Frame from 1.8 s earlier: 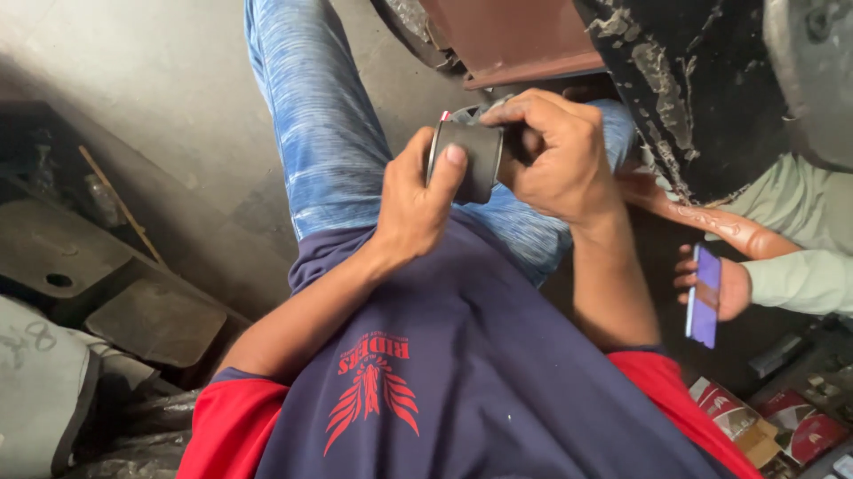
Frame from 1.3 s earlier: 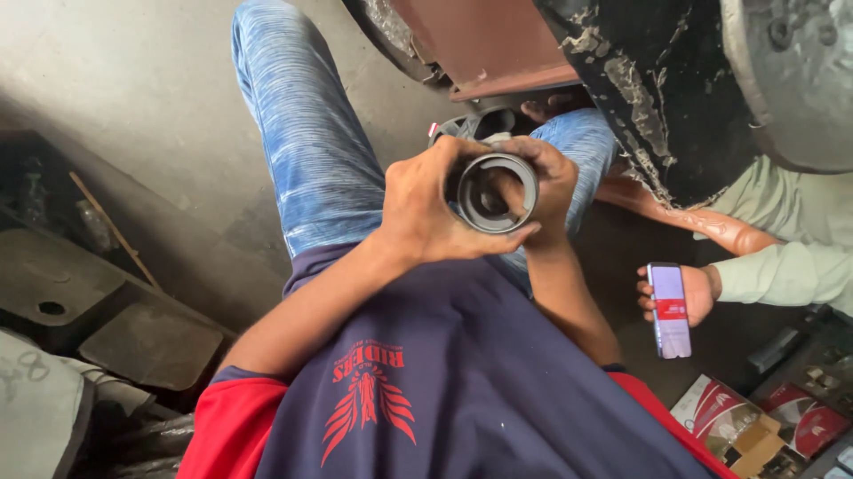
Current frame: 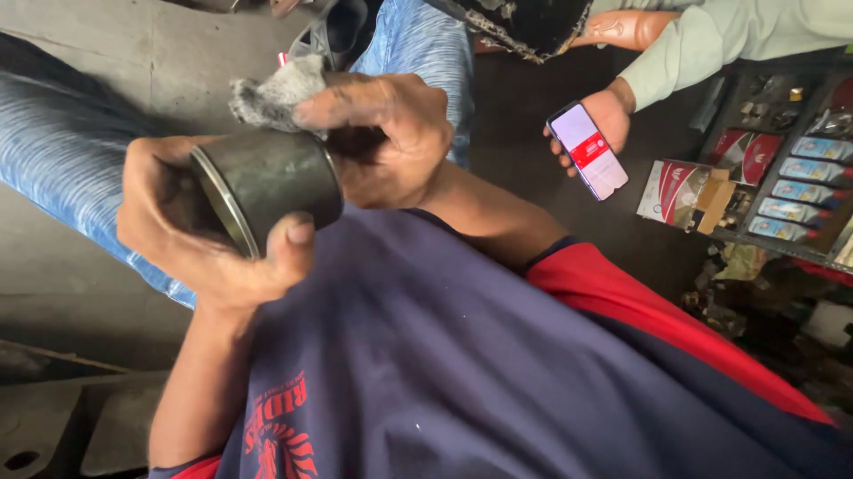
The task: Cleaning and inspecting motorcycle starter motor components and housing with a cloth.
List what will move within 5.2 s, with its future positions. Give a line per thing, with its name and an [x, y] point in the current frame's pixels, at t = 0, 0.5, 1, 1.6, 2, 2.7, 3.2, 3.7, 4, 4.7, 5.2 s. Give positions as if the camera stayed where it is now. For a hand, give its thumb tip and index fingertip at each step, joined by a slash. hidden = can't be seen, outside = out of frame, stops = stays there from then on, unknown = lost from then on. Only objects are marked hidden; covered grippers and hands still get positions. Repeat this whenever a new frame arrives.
cylindrical metal starter motor housing: [267, 190] [320, 219] [340, 215] [308, 214] [296, 239] [311, 173] [319, 164] [313, 161] [315, 159] [318, 150] [326, 146]
dirty grey cloth: [280, 96] hidden hidden [352, 107] [366, 83] [286, 95] [356, 88] [363, 85] [365, 94] [311, 103] [325, 95]
left hand: [304, 216]/[215, 164] [383, 232]/[279, 169] [349, 256]/[306, 162] [358, 277]/[326, 162] [351, 303]/[311, 174] [347, 204]/[292, 126] [351, 197]/[300, 117] [350, 200]/[297, 109] [353, 200]/[293, 103] [341, 181]/[289, 109] [322, 156]/[292, 116]
right hand: [302, 149]/[322, 110] [298, 208]/[258, 182] [341, 204]/[311, 205] [372, 152]/[360, 113] [423, 118]/[392, 13] [328, 162]/[288, 133] [354, 111]/[361, 50] [386, 75]/outside [392, 80]/[393, 36] [351, 153]/[335, 111] [359, 147]/[332, 95]

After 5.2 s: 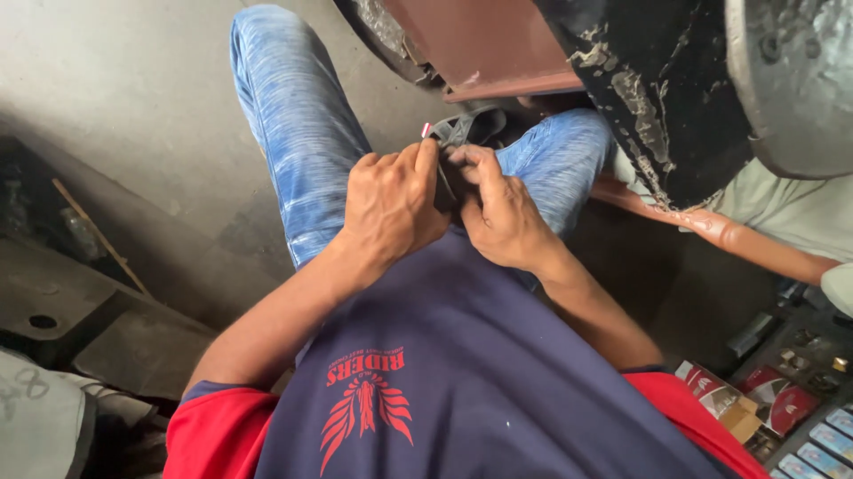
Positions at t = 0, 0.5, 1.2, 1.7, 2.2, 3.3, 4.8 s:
cylindrical metal starter motor housing: [445, 186] [463, 151] [444, 204] [459, 233] [475, 197] [468, 236] [467, 179]
dirty grey cloth: [453, 149] [485, 178] [484, 173] [478, 158] [471, 138] [589, 110] [486, 159]
left hand: [439, 195]/[428, 161] [459, 167]/[459, 109] [476, 302]/[448, 144] [491, 310]/[484, 180] [495, 236]/[457, 121] [473, 315]/[517, 123] [463, 187]/[480, 91]
right hand: [470, 189]/[459, 148] [503, 182]/[500, 140] [497, 154]/[486, 126] [550, 137]/[550, 126] [479, 176]/[492, 151] [632, 100]/[646, 112] [478, 185]/[496, 175]

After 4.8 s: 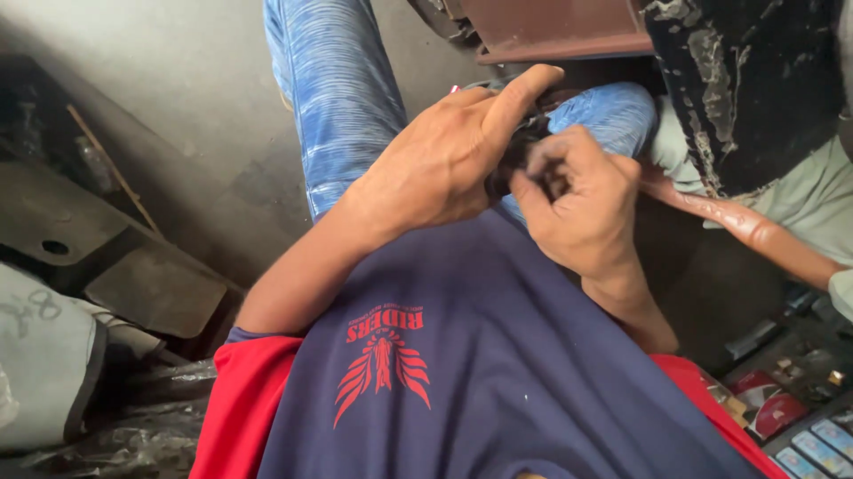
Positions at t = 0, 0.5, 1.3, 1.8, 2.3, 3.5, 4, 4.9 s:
cylindrical metal starter motor housing: [510, 160] [507, 158] [464, 124] [495, 170] [499, 182] [500, 182] [498, 186] [540, 255]
dirty grey cloth: [533, 140] [537, 141] [542, 142] [620, 135] [520, 158] [535, 160] [510, 178] [622, 193]
left hand: [502, 167]/[548, 63] [512, 186]/[538, 92] [478, 165]/[484, 49] [492, 185]/[522, 79] [483, 174]/[533, 106] [495, 179]/[543, 110] [496, 183]/[551, 114] [548, 326]/[582, 162]
right hand: [518, 167]/[541, 160] [502, 207]/[534, 193] [576, 157]/[600, 146] [632, 176]/[629, 177] [487, 229]/[487, 198] [536, 198]/[552, 201] [504, 239]/[518, 230] [686, 269]/[656, 212]

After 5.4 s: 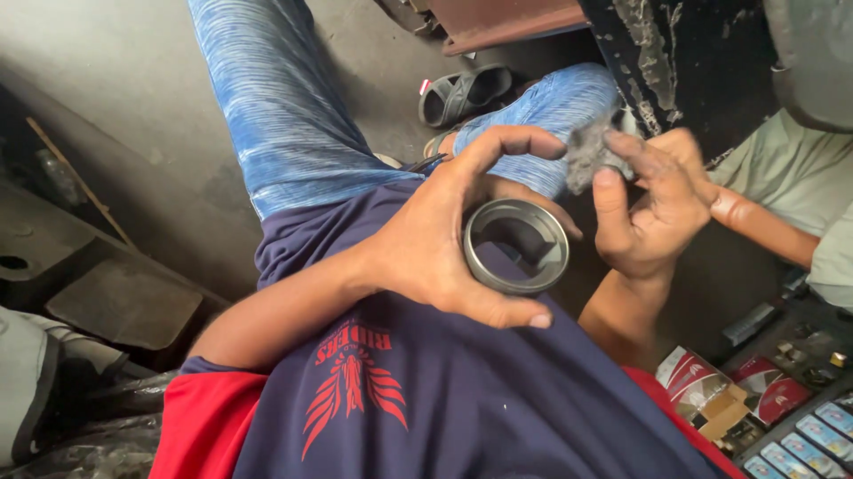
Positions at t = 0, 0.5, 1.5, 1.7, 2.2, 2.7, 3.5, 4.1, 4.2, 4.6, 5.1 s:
cylindrical metal starter motor housing: [516, 247] [484, 261] [479, 250] [489, 236] [456, 147] [460, 138] [468, 126] [489, 125] [485, 123] [494, 132] [510, 139]
dirty grey cloth: [596, 150] [518, 156] [592, 126] [552, 104] [632, 162] [543, 111] [525, 163] [494, 137] [490, 136] [504, 146] [518, 152]
left hand: [531, 323]/[546, 157] [505, 301]/[536, 193] [450, 341]/[546, 100] [442, 298]/[584, 135] [377, 126]/[497, 69] [447, 141]/[444, 44] [462, 144]/[439, 40] [452, 109]/[486, 74] [439, 99]/[495, 84] [451, 106]/[484, 87] [483, 123]/[493, 98]
right hand: [602, 169]/[613, 140] [540, 213]/[515, 222] [650, 167]/[656, 130] [565, 159]/[560, 115] [654, 173]/[684, 134] [566, 164]/[596, 74] [501, 171]/[611, 114] [453, 189]/[548, 69] [455, 179]/[540, 90] [507, 177]/[560, 75] [479, 189]/[537, 120]

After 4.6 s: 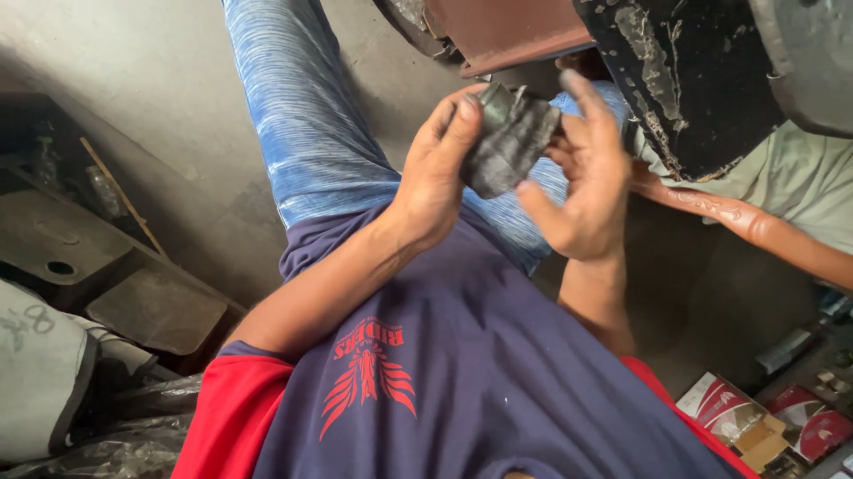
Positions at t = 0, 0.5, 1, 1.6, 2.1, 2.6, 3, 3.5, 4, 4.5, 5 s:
cylindrical metal starter motor housing: [504, 130] [519, 136] [518, 140] [522, 147] [496, 168] [505, 162] [494, 159] [505, 137] [500, 160] [510, 163] [526, 172]
dirty grey cloth: [513, 144] [527, 148] [541, 145] [547, 148] [526, 169] [525, 162] [499, 165] [498, 117] [517, 155] [530, 160] [550, 179]
left hand: [462, 104]/[494, 88] [493, 120]/[502, 98] [516, 155]/[492, 95] [505, 196]/[498, 99] [450, 196]/[512, 147] [465, 193]/[504, 123] [457, 180]/[504, 122] [487, 155]/[475, 137] [460, 152]/[483, 124] [484, 147]/[487, 137] [503, 181]/[496, 207]
right hand: [516, 171]/[568, 74] [489, 185]/[546, 116] [513, 197]/[548, 117] [535, 179]/[544, 120] [540, 172]/[510, 122] [507, 189]/[512, 124] [499, 153]/[477, 130] [533, 110]/[514, 106] [522, 190]/[503, 118] [525, 215]/[534, 138] [531, 229]/[556, 207]

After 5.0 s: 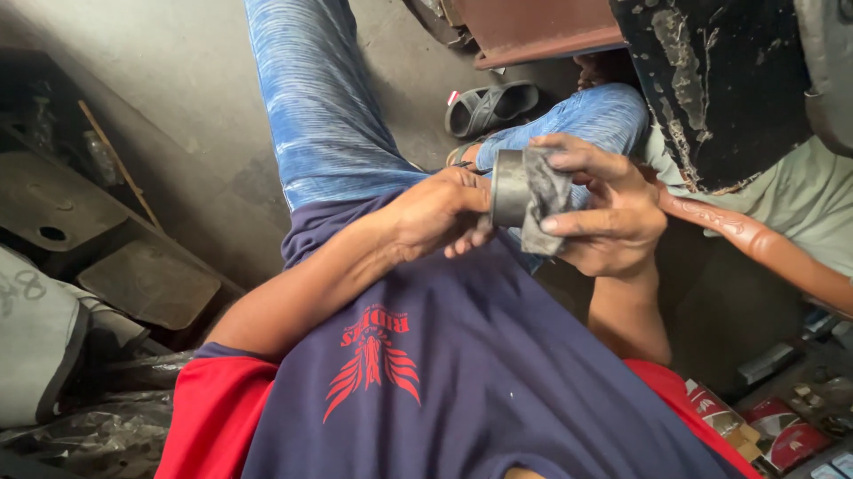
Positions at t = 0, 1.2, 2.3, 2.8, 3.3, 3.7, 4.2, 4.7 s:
cylindrical metal starter motor housing: [522, 189] [489, 258] [514, 265] [528, 181] [574, 166] [611, 170] [559, 169] [566, 24]
dirty grey cloth: [545, 197] [561, 160] [567, 170] [542, 225] [532, 236] [562, 234] hidden hidden
left hand: [501, 197]/[493, 222] [509, 264]/[525, 269] [531, 276]/[563, 276] [503, 183]/[488, 177] [544, 220]/[537, 116] [617, 224]/[673, 104] [386, 99]/[375, 100] [428, 67]/[438, 48]
right hand: [526, 245]/[549, 224] [582, 155]/[577, 140] [587, 164]/[572, 145] [578, 185]/[518, 129] [603, 168]/[541, 145] [645, 204]/[596, 139] [599, 137]/[521, 112] [645, 41]/outside

